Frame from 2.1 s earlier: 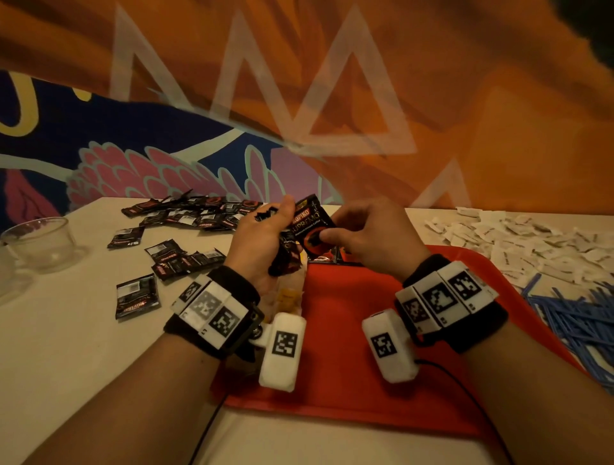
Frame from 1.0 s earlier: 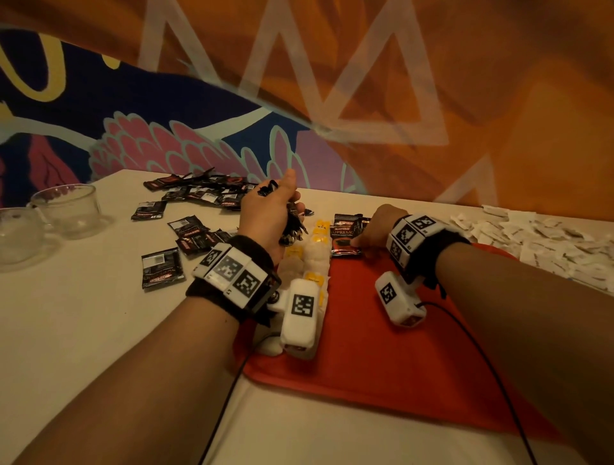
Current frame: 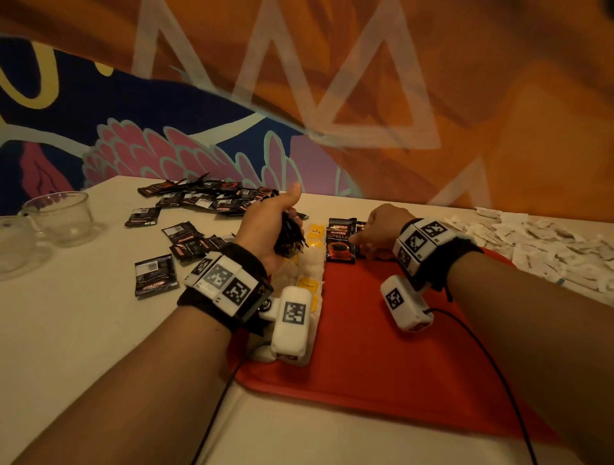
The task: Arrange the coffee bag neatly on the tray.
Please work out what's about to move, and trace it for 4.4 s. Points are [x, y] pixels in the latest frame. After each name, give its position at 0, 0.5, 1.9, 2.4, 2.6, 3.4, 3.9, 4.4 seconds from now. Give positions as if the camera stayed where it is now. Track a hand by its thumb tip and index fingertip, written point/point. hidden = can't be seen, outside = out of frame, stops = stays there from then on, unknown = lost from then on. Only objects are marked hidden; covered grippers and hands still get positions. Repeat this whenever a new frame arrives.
black coffee sachet with red cup print: hidden hidden [350, 215] [374, 232] [376, 243] [370, 245] [363, 245] [364, 245]
small stack of black coffee sachets: [289, 233] [319, 237] [308, 239] [296, 233] [295, 234] stops
left hand: [301, 189]/[297, 200] [334, 228]/[339, 192] [334, 188]/[333, 205] [309, 187]/[317, 195] [309, 189]/[316, 195] [313, 192]/[316, 198] stops
right hand: [346, 238]/[362, 240] [356, 225]/[359, 217] [358, 230]/[363, 226] [382, 241]/[386, 242] [388, 250]/[391, 253] [382, 255]/[388, 259] [370, 263]/[358, 250] [376, 262]/[362, 260]

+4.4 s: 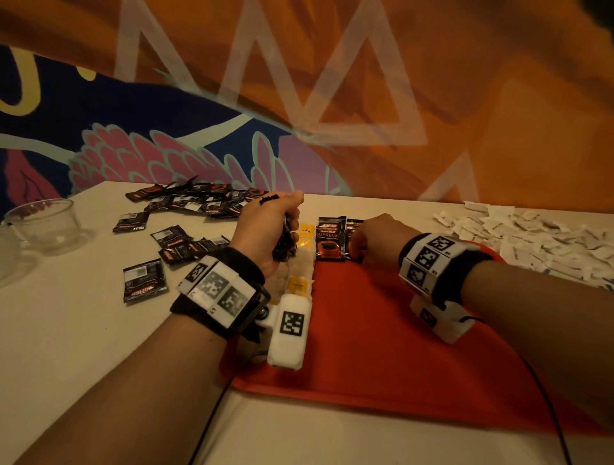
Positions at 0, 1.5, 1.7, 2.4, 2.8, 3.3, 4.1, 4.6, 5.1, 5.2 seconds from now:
black coffee sachet with red cup print: [352, 243] [368, 245] stops
black coffee sachet with red cup print: hidden [325, 208] [328, 209] [386, 213] [393, 245] [390, 248] [392, 250] [392, 250] hidden hidden
black coffee sachet with red cup print: hidden hidden hidden hidden hidden hidden [320, 220] [339, 192] [322, 219] [327, 216]
small stack of black coffee sachets: [285, 238] [294, 242] [296, 244] [286, 236] [290, 239] [288, 239] [306, 242] [290, 233] stops
left hand: [301, 195]/[301, 197] [322, 201]/[324, 200] [326, 202]/[322, 195] [298, 185]/[308, 198] [304, 187]/[314, 199] [303, 190]/[312, 201] [322, 217]/[326, 200] [291, 168]/[316, 212] [308, 196]/[308, 201] [313, 194]/[311, 199]
right hand: [365, 259]/[351, 258] [356, 211]/[340, 204] [333, 213]/[338, 200] [394, 220]/[398, 217] [407, 250]/[410, 256] [403, 251]/[410, 253] [340, 213]/[347, 210] [343, 200]/[349, 194] [344, 214]/[337, 193] [332, 213]/[336, 201]

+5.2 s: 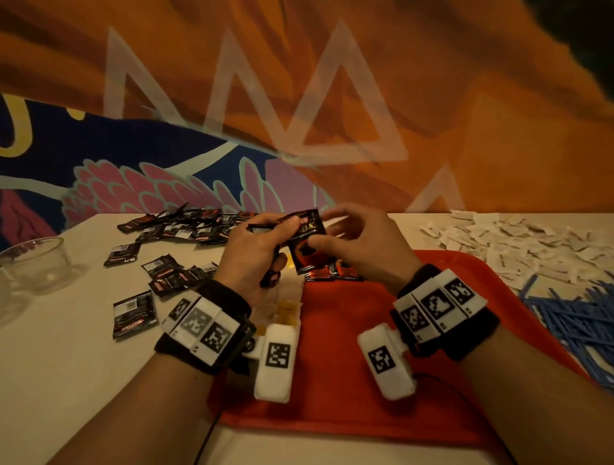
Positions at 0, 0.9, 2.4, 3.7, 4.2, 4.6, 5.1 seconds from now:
black coffee sachet with red cup print: [308, 241] [306, 258] [321, 274] stops
black coffee sachet with red cup print: hidden hidden hidden hidden [315, 224] [310, 241] [313, 237]
small stack of black coffee sachets: [271, 257] [281, 238] [261, 263] [279, 257] [279, 239] [280, 256] [272, 232]
left hand: [294, 219]/[294, 223] [321, 226]/[317, 235] [270, 213]/[278, 222] [283, 255]/[292, 224] [314, 222]/[315, 231] [308, 222]/[307, 221] [300, 213]/[305, 228]
right hand: [313, 237]/[317, 225] [317, 248]/[314, 247] [328, 276]/[336, 276] [337, 258]/[338, 250] [326, 249]/[327, 238] [334, 226]/[323, 216] [312, 249]/[310, 237]

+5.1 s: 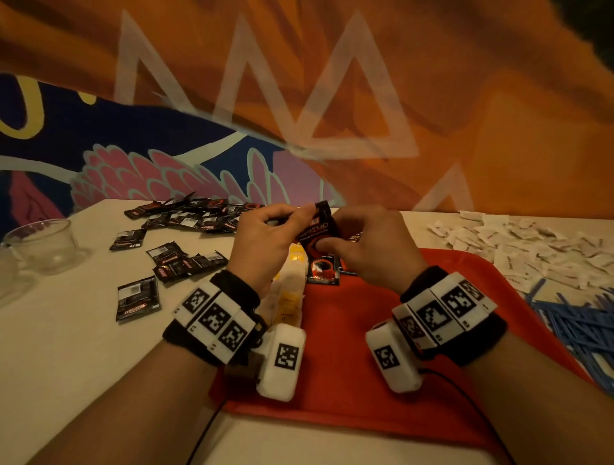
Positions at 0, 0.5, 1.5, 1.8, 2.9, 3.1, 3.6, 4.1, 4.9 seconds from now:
black coffee sachet with red cup print: [319, 228] [312, 238] [354, 265] [353, 267] [351, 272] stops
black coffee sachet with red cup print: hidden hidden [266, 224] [264, 224] [308, 230] [325, 241] [319, 239] [307, 244] [386, 265]
left hand: [307, 204]/[311, 219] [309, 202]/[317, 229] [277, 203]/[275, 202] [277, 205]/[276, 203] [302, 225]/[296, 221] [325, 245]/[327, 236] [316, 216]/[324, 219] [301, 220]/[311, 210] [288, 221]/[298, 212]
right hand: [317, 241]/[316, 229] [308, 249]/[312, 241] [360, 262]/[369, 265] [369, 264]/[374, 262] [320, 227]/[327, 226] [331, 216]/[331, 216] [327, 222]/[328, 226] [321, 245]/[319, 242] [398, 270]/[403, 269]

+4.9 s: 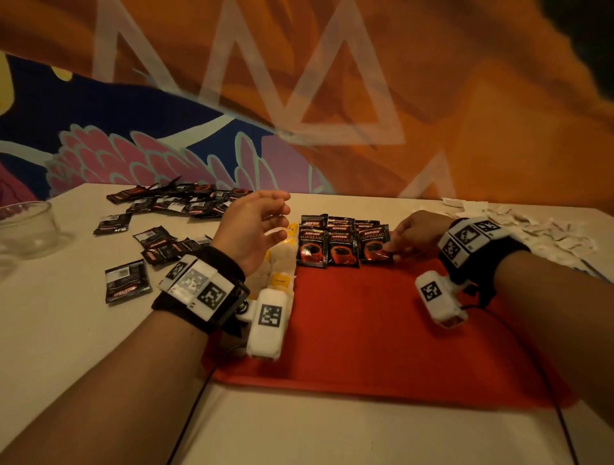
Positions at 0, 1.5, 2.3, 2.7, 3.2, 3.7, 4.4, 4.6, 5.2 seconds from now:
loose bunch of black coffee sachets: [169, 248] [169, 248] [169, 248] [203, 244] [193, 260] [199, 265] [161, 285] [157, 282] [157, 282]
left hand: [280, 203]/[290, 194] [121, 275]/[165, 229] [236, 218]/[235, 202] [212, 258]/[217, 235] [222, 259]/[190, 231] [224, 269]/[215, 237] [168, 268]/[126, 254] [167, 279]/[152, 264] [160, 283]/[164, 246]
right hand: [385, 252]/[390, 251] [237, 263]/[252, 252] [265, 282]/[274, 269] [296, 284]/[291, 276] [274, 300]/[271, 284] [273, 302]/[268, 283] [172, 260]/[189, 242] [178, 283]/[191, 256] [167, 278]/[192, 255]

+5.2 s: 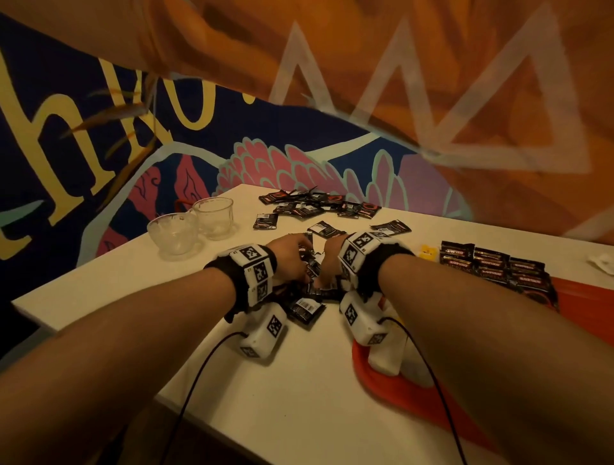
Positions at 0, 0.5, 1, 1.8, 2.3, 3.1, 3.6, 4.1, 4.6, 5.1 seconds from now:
loose bunch of black coffee sachets: [311, 281] [301, 285] [317, 278] [320, 271] [314, 283] [372, 220] [524, 207] [591, 238] outside outside
left hand: [307, 282]/[310, 249] [297, 303]/[279, 292] [321, 285]/[314, 244] [305, 269]/[312, 237] [300, 294]/[298, 264] [375, 224]/[366, 196] [494, 213]/[492, 198] [569, 245]/[576, 226] outside outside
right hand: [315, 279]/[333, 261] [317, 275]/[334, 258] [321, 289]/[327, 267] [346, 275]/[348, 245] [343, 259]/[344, 258] [373, 203]/[373, 204] [491, 234]/[531, 169] [528, 277]/[530, 198] [547, 253]/[553, 175] [581, 302]/[582, 151]

